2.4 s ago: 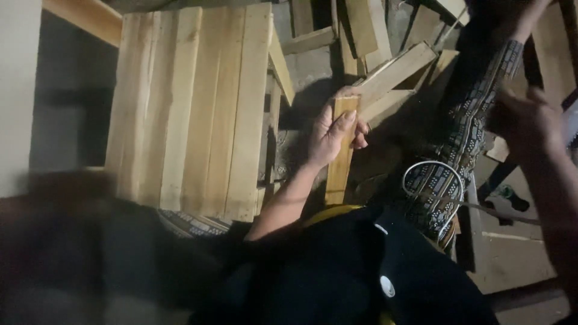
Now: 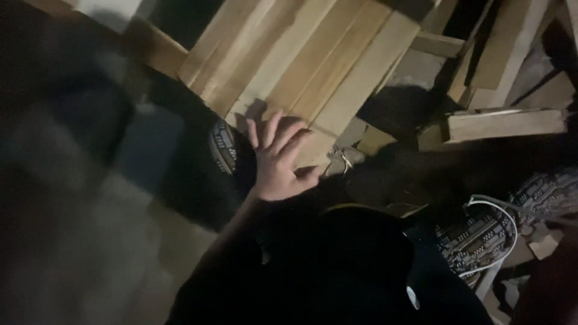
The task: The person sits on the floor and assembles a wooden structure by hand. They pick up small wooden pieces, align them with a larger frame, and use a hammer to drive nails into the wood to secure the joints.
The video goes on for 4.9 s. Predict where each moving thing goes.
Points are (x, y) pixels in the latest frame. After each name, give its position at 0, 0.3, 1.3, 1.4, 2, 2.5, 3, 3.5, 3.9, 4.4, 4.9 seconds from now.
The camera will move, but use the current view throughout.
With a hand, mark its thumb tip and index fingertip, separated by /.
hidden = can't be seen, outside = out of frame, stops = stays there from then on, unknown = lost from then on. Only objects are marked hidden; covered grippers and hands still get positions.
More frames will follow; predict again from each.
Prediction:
long yellowish wooden slat: hidden hidden hidden (539, 170) (501, 105) (493, 121) (513, 121) (500, 128) (503, 133) (510, 127) (503, 121)
left hand: (325, 169)/(314, 134) (323, 164)/(312, 130) (443, 178)/(466, 123) (447, 174)/(470, 122) (461, 131)/(462, 105) (455, 145)/(460, 108) (458, 140)/(455, 117) (450, 122)/(459, 116) (462, 145)/(465, 118) (457, 145)/(468, 120) (444, 148)/(453, 119)

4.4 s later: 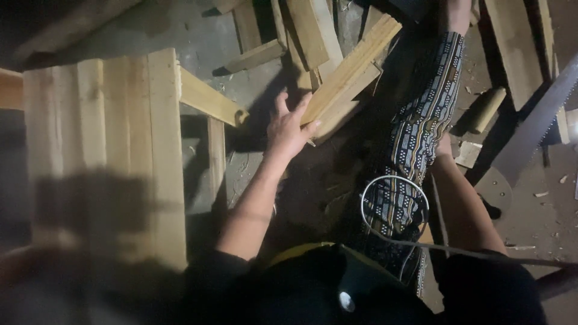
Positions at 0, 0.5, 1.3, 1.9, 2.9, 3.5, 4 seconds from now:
long yellowish wooden slat: (344, 78) (339, 70) (319, 62) (310, 72) (312, 107) (313, 116) (317, 119)
left hand: (318, 124)/(309, 95) (314, 127)/(301, 98) (297, 122)/(284, 99) (296, 129)/(278, 107) (291, 146)/(284, 122) (294, 152)/(287, 124) (308, 143)/(295, 110)
right hand: (428, 132)/(432, 133) (437, 128)/(439, 131) (465, 107)/(474, 92) (470, 95)/(469, 94) (394, 59)/(395, 44) (378, 50)/(381, 49) (376, 60)/(374, 51)

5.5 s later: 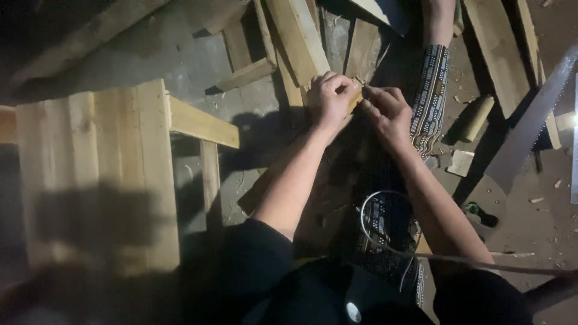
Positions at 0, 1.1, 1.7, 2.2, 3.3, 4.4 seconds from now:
long yellowish wooden slat: (294, 152) (302, 137) (294, 139) (297, 143) (297, 149) (300, 152)
hammer: (428, 198) (428, 198) (428, 198) (432, 187) (361, 89) (341, 91)
small metal nail: (358, 85) hidden hidden hidden (340, 84) (341, 88)
left hand: (356, 85)/(351, 91) (337, 75)/(337, 75) (343, 75)/(341, 80) (351, 78)/(348, 83) (344, 90)/(342, 80) (347, 87)/(344, 87)
right hand: (361, 104)/(365, 91) (450, 198)/(471, 187) (414, 184)/(438, 158) (423, 190)/(435, 183) (392, 100)/(389, 80) (385, 101)/(386, 94)

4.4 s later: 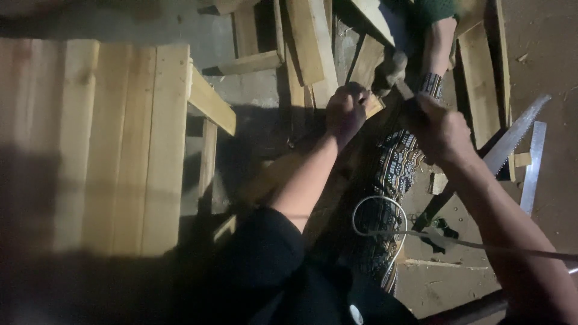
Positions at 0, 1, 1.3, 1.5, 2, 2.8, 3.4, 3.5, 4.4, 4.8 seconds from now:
hammer: (415, 107) (422, 103) (417, 105) (410, 108) (415, 101) (408, 102) (412, 105) (401, 107) (398, 113) (417, 113)
left hand: (366, 98)/(364, 97) (369, 101)/(362, 93) (369, 110)/(355, 95) (372, 109)/(360, 95) (372, 111)/(361, 92) (373, 106)/(361, 87) (373, 107)/(361, 89) (371, 110)/(355, 92) (364, 110)/(354, 101) (363, 116)/(350, 94)
right hand: (408, 120)/(409, 114) (408, 124)/(416, 91) (402, 122)/(412, 92) (397, 119)/(407, 93) (399, 113)/(409, 88) (395, 113)/(403, 85) (395, 112)/(406, 91) (394, 121)/(402, 98) (387, 126)/(395, 103) (405, 143)/(411, 103)

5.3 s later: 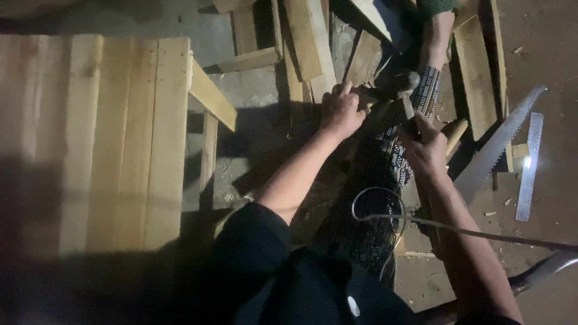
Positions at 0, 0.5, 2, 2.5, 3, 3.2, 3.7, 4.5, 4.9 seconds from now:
hammer: (413, 122) (411, 123) (409, 120) (394, 110) (398, 106) (402, 100) (397, 115) (406, 113) (414, 111)
left hand: (366, 112)/(355, 108) (361, 107)/(353, 93) (360, 106)/(348, 97) (360, 109)/(356, 93) (361, 106)/(353, 94) (359, 104)/(352, 92) (360, 105)/(351, 88) (362, 112)/(351, 86) (348, 95)/(350, 94)
right hand: (397, 129)/(407, 114) (400, 130)/(407, 117) (394, 127)/(402, 116) (382, 119)/(389, 96) (386, 112)/(391, 92) (392, 113)/(396, 91) (386, 121)/(395, 97) (395, 123)/(403, 93) (402, 118)/(412, 96)

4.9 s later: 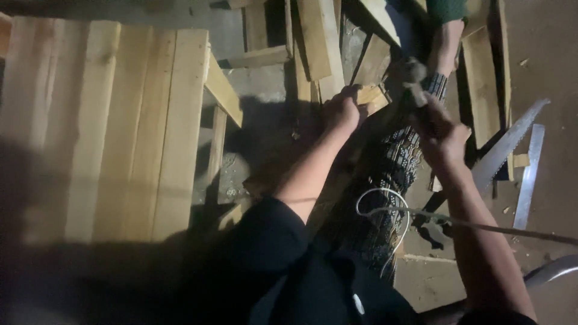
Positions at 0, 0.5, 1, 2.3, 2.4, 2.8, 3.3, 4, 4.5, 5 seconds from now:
long yellowish wooden slat: (312, 142) (311, 141) (313, 142) (331, 177) (330, 169) (351, 116) (341, 136) (317, 146) (315, 148) (320, 153)
hammer: (424, 110) (468, 207) (424, 232) hidden hidden hidden hidden hidden hidden hidden
small metal nail: hidden (375, 95) (375, 95) hidden hidden hidden (401, 71) hidden hidden (394, 105)
left hand: (356, 94)/(358, 93) (370, 105)/(362, 87) (371, 108)/(357, 95) (387, 104)/(369, 95) (389, 111)/(373, 96) (386, 32)/(394, 36) (382, 80)/(392, 60) (378, 92)/(376, 70) (383, 110)/(376, 91) (396, 132)/(393, 100)
right hand: (411, 117)/(422, 95) (458, 206)/(467, 198) (422, 228)/(423, 219) (365, 124)/(390, 103) (367, 120)/(392, 99) (364, 131)/(390, 103) (367, 130)/(395, 101) (381, 121)/(412, 100) (393, 115)/(390, 118) (399, 115)/(398, 120)

